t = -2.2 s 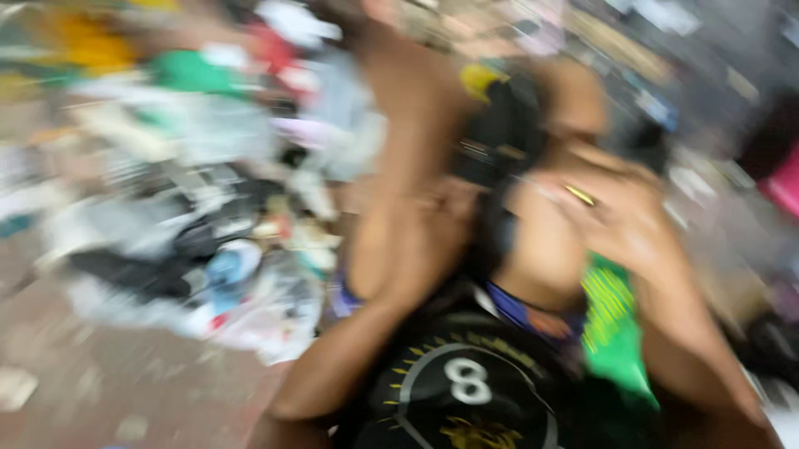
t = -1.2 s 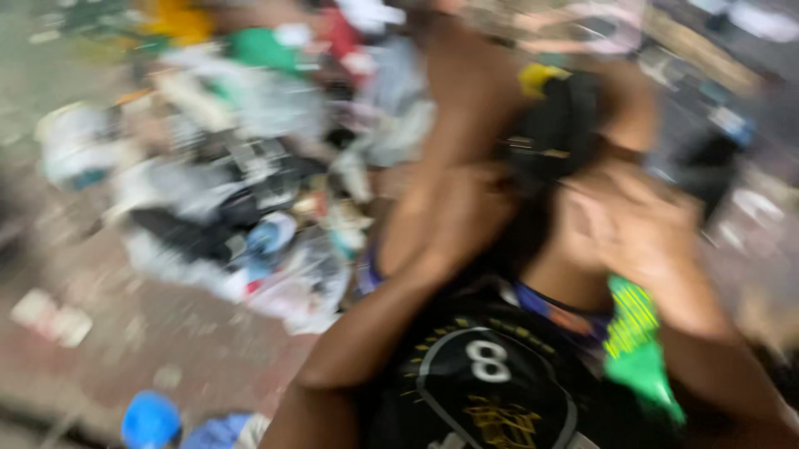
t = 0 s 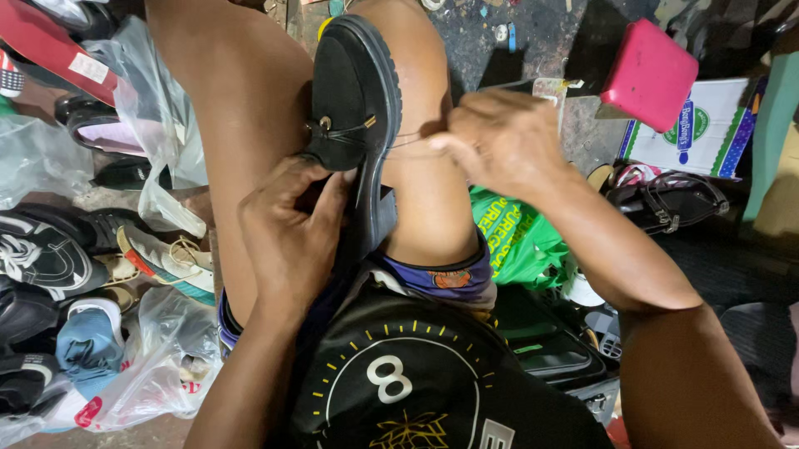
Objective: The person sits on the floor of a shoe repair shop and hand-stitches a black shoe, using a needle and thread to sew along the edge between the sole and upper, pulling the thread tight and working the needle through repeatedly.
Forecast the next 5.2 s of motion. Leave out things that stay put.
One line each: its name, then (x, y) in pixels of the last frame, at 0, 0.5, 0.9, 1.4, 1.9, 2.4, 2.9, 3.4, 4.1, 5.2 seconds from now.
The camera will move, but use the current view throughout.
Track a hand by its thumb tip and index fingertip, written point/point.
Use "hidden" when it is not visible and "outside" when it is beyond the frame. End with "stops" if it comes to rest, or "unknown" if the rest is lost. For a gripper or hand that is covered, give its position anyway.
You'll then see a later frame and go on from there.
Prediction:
brass-handled stitching awl: hidden (457, 169) (466, 174) (477, 181) (475, 175) (474, 170) (472, 163) (432, 176) (427, 165) (463, 178)
dark sewing thread: (415, 138) (422, 151) (414, 162) (425, 184) (430, 158) (426, 161) (422, 147) (397, 170) (267, 192) (248, 180)
left hand: (339, 178)/(332, 176) (425, 203)/(421, 172) (396, 183)/(405, 156) (411, 204)/(419, 118) (413, 210)/(404, 114) (417, 206)/(392, 104) (297, 223)/(299, 189) (331, 185)/(301, 210) (228, 234)/(219, 236) (325, 189)/(308, 226)
right hand: (428, 144)/(467, 135) (450, 169)/(494, 166) (419, 203)/(434, 160) (425, 193)/(431, 183) (625, 82)/(632, 89) (584, 108)/(550, 104) (476, 152)/(456, 119) (363, 202)/(412, 124) (360, 198)/(402, 121) (424, 179)/(443, 180)

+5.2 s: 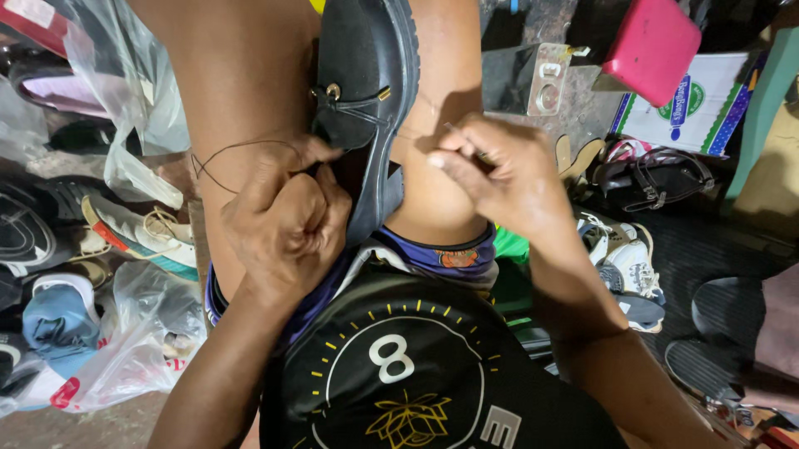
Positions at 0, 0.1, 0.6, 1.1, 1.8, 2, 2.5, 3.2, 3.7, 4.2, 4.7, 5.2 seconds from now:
black loafer shoe: (365, 118) (364, 118) (368, 115) (368, 104) (372, 110) (374, 108) (358, 113) (363, 99) (354, 88) (353, 91) (381, 115) (377, 120)
brass-handled stitching awl: (477, 152) (493, 146) (496, 126) (506, 113) (519, 98) (520, 124) (415, 131) (419, 125) (408, 107) (397, 110) (434, 117) (433, 116)
dark sewing thread: (237, 150) (235, 151) (229, 144) (228, 142) (240, 151) (240, 151) (240, 151) (240, 151) (240, 151) (240, 151) (259, 174) (303, 174)
left hand: (331, 163)/(312, 205) (333, 179)/(317, 198) (354, 158)/(337, 165) (349, 171)/(324, 183) (402, 184)/(366, 142) (385, 169)/(375, 129) (370, 166)/(365, 128) (376, 160)/(370, 114) (376, 155)/(369, 118) (375, 155)/(364, 131) (66, 196)/(81, 193) (297, 173)/(277, 150)
right hand: (434, 153)/(455, 154) (452, 144)/(470, 152) (517, 95)/(501, 122) (463, 67)/(465, 103) (561, 47)/(513, 57) (528, 96)/(509, 80) (427, 147)/(416, 116) (435, 141)/(418, 113) (432, 117)/(410, 106) (406, 116)/(419, 112) (446, 121)/(449, 119) (444, 121)/(448, 121)

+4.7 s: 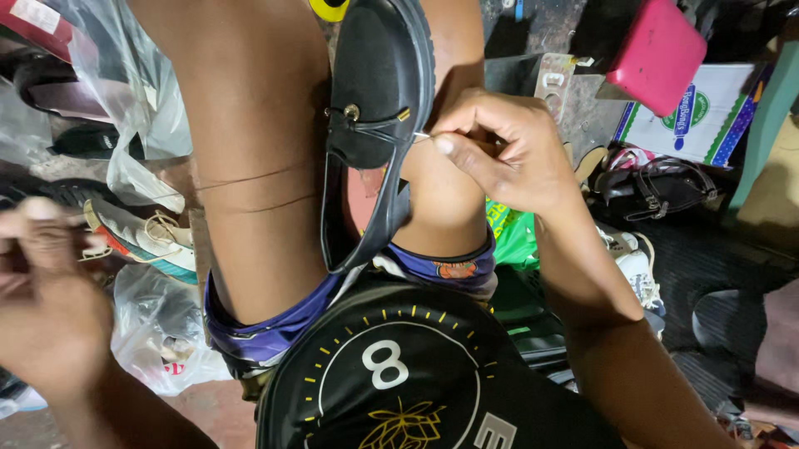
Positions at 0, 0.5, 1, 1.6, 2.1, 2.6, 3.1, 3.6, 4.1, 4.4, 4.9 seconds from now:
black loafer shoe: (377, 135) (374, 137) (375, 137) (379, 137) (368, 138) (365, 143) (363, 141) (363, 145) (369, 135) stops
brass-handled stitching awl: (431, 136) (430, 135) (431, 134) (434, 134) (425, 138) (464, 138) (464, 139) (423, 155) (428, 150) (431, 147) (435, 142)
dark sewing thread: (256, 187) (299, 192) (297, 197) (306, 215) (340, 174) (403, 144) (404, 146) hidden hidden hidden hidden
left hand: (63, 212)/(78, 207) (292, 192)/(271, 171) (268, 191)/(254, 187) (280, 226)/(263, 227) (327, 190)/(338, 186) (345, 183)/(356, 157) (361, 181)/(377, 175) (346, 189)/(348, 180) (353, 183)/(358, 171) (354, 182)/(361, 171) (338, 187)/(328, 172)
right hand: (442, 140)/(446, 139) (441, 139)/(445, 140) (441, 140)/(445, 141) (445, 139)/(449, 139) (432, 142)/(437, 141) (433, 154)/(435, 138) (430, 151)/(441, 141) (430, 168)/(436, 152) (404, 149)/(447, 142) (408, 149)/(450, 138) (432, 150)/(461, 144)

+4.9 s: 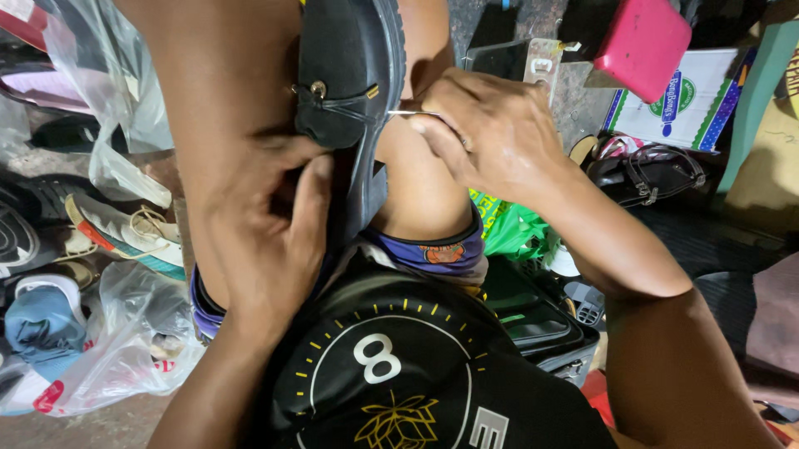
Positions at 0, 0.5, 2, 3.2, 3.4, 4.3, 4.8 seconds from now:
black loafer shoe: (350, 106) (370, 87) (353, 83) (354, 85) (343, 89) (346, 93) (326, 105)
brass-handled stitching awl: (418, 115) (427, 134) (489, 147) (516, 84) (511, 95) (486, 147) (450, 119)
dark sewing thread: hidden (429, 98) (446, 125) (446, 112) (437, 135) (417, 119) (379, 111)
left hand: (316, 158)/(306, 143) (393, 114)/(324, 2) (406, 156)/(423, 112) (433, 180)/(427, 65) (433, 182)/(420, 61) (335, 194)/(336, 151) (272, 139)/(282, 120)
right hand: (415, 123)/(444, 116) (437, 136)/(434, 149) (508, 163)/(500, 165) (498, 77)/(495, 81) (629, 57)/(636, 57) (473, 138)/(462, 96) (428, 144)/(439, 77)

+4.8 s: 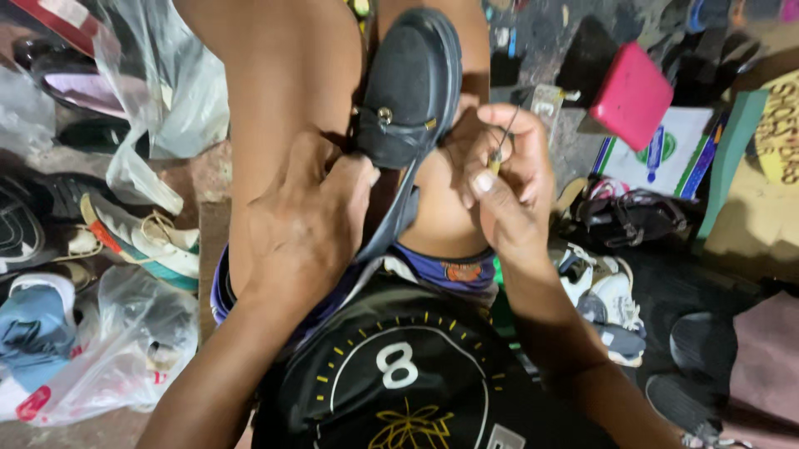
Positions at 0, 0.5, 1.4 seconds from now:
brass-handled stitching awl: (498, 152) (473, 166) (471, 169)
dark sewing thread: (452, 140) (436, 146) (280, 156)
left hand: (347, 156)/(359, 140) (330, 177)/(332, 160) (384, 185)/(337, 120)
right hand: (479, 172)/(490, 116) (410, 189)/(460, 126) (414, 199)/(487, 92)

